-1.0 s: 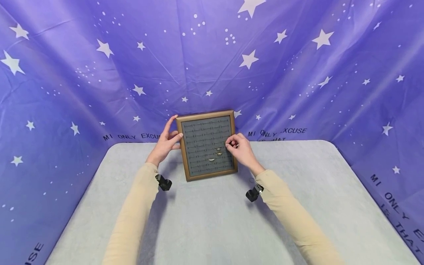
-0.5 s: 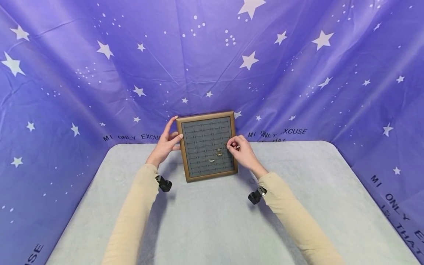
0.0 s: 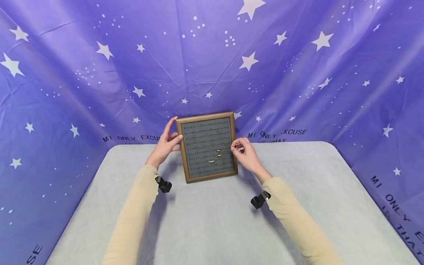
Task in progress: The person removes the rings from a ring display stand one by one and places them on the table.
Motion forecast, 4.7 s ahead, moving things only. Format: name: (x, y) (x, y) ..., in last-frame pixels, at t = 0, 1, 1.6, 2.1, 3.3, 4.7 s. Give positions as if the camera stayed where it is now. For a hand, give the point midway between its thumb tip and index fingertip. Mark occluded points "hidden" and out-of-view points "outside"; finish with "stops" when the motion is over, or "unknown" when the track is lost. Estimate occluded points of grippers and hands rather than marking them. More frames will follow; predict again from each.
thin gold ring: (232, 148) (240, 152) (245, 161) (250, 166) (253, 185) (254, 188)
right hand: (236, 148) (245, 156) (250, 163) (255, 169) (256, 187) (258, 189)

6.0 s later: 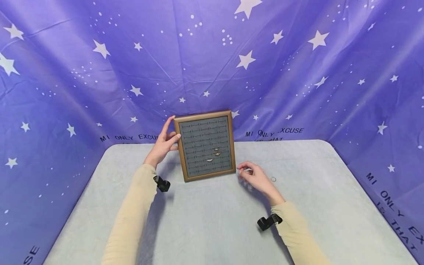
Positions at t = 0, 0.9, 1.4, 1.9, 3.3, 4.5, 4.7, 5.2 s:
thin metal ring: (216, 149) (216, 149) (216, 149) (216, 149) (218, 153) (233, 157) (235, 158) (243, 159)
right hand: (242, 172) (231, 159) (226, 153) (221, 151) (222, 154) (236, 158) (240, 159) (248, 161)

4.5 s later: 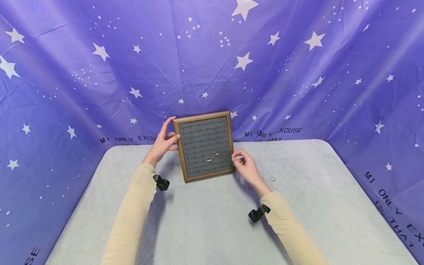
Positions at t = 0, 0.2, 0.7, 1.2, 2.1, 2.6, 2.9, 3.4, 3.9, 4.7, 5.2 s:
thin metal ring: (232, 158) (234, 158) (242, 159) (248, 160) (258, 169) (259, 175) (259, 180) (261, 184) (263, 185) (263, 186) hidden
right hand: (235, 159) (239, 159) (247, 161) (253, 162) (262, 171) (264, 177) (264, 182) (267, 186) (269, 188) (267, 187) (263, 179)

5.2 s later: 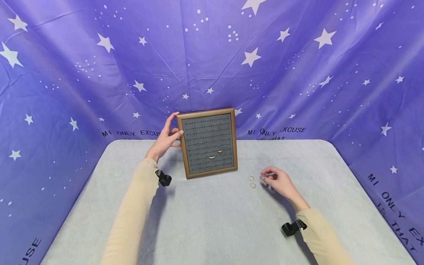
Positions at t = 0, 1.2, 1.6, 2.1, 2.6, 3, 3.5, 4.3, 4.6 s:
wide gold ring: (220, 152) (220, 152) (220, 152) (220, 152) (220, 152) (220, 151) (220, 153) (225, 158) (229, 161)
right hand: (266, 178) (245, 172) (238, 167) (230, 158) (225, 153) (223, 154) (223, 156) (229, 161) (234, 163)

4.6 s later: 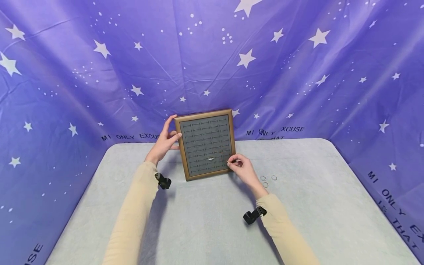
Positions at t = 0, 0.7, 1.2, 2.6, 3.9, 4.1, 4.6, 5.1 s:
wide gold ring: (227, 162) (236, 166) (243, 169) (265, 174) (275, 183) stops
right hand: (232, 164) (240, 168) (248, 173) (270, 177) (281, 186) (280, 187) (281, 187) (282, 177)

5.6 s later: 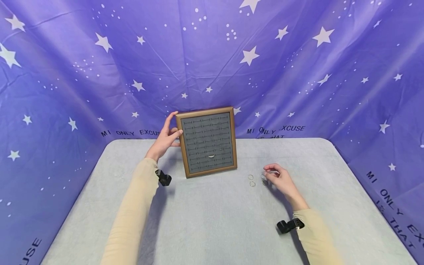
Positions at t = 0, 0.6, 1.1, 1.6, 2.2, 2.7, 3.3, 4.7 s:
wide silver ring: (211, 156) (211, 156) (211, 156) (211, 156) (211, 156) (211, 157) (211, 159) (227, 169)
right hand: (268, 172) (247, 171) (228, 167) (219, 160) (215, 159) (214, 160) (215, 161) (232, 172)

